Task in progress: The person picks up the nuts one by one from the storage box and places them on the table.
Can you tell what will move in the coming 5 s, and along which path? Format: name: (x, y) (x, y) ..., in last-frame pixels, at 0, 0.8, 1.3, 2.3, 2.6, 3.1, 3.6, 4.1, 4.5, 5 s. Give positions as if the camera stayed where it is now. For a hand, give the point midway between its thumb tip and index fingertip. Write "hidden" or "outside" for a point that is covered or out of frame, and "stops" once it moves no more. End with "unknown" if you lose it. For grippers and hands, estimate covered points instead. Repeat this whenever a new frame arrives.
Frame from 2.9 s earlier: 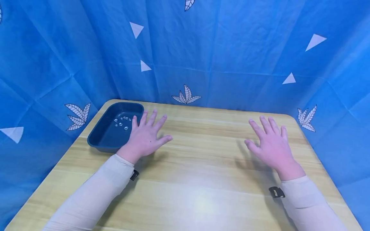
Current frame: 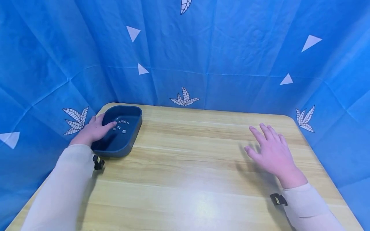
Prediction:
dark blue plastic storage box: (117, 132) (117, 131) (120, 131) (135, 134) (143, 136) (156, 139) (169, 140) (183, 146) (188, 149) (191, 150)
silver hex nut: (124, 131) (124, 131) (128, 131) (142, 134) (150, 136) (162, 138) (174, 140) (187, 146) (191, 148) (193, 150)
silver hex nut: (119, 128) (119, 128) (121, 128) (136, 131) (143, 132) (155, 134) (167, 137) (180, 141) (183, 144) (184, 145)
left hand: (104, 117) (99, 119) (100, 122) (117, 128) (125, 130) (138, 129) (151, 131) (163, 135) (168, 136) (171, 138)

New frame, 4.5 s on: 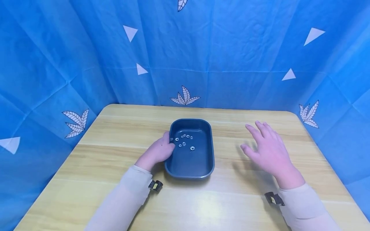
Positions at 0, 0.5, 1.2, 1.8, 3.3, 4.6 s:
right hand: (243, 135) (237, 131) (221, 129) (205, 125) (185, 137) (193, 150)

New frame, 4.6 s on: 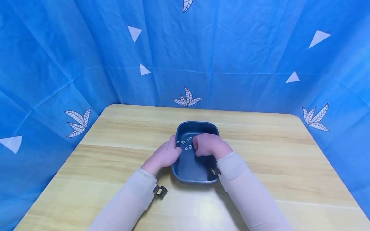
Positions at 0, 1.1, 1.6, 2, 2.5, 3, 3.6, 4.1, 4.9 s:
silver hex nut: hidden hidden hidden hidden (197, 144) (203, 136) (216, 129) (222, 127) (227, 130)
right hand: (195, 152) (196, 153) (196, 153) (195, 150) (194, 145) (202, 138) (215, 129) (221, 128) (227, 132)

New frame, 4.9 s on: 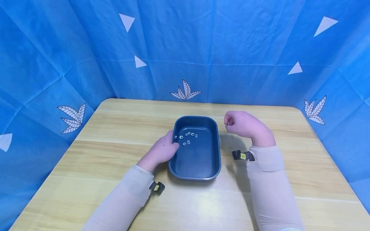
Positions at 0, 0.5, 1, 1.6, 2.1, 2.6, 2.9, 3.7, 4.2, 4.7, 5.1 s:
silver hex nut: (227, 124) (227, 130) (225, 133) (225, 135) stops
right hand: (226, 126) (226, 130) (225, 135) (226, 137) (225, 136) (225, 133) (227, 129) (224, 123) (217, 123) (206, 122) (195, 125)

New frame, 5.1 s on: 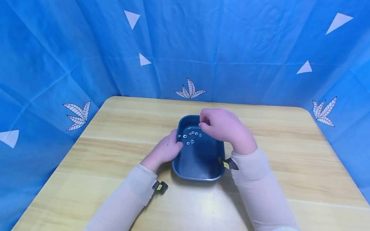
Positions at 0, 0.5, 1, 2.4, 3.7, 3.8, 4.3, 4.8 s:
silver hex nut: (192, 141) (192, 141) (192, 141) (195, 145) (196, 147) (197, 148) hidden hidden
right hand: (199, 125) (190, 133) (189, 139) (193, 146) (196, 147) (196, 148) (197, 148) (194, 143)

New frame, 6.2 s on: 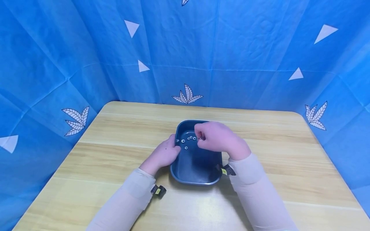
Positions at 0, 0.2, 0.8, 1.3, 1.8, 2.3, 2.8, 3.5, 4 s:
silver hex nut: (200, 139) (204, 136) (219, 131) (230, 127) (237, 128) (239, 133) (238, 135) (235, 140) (234, 141)
right hand: (199, 140) (203, 138) (218, 132) (230, 128) (238, 128) (240, 134) (240, 137) (236, 142) (235, 142)

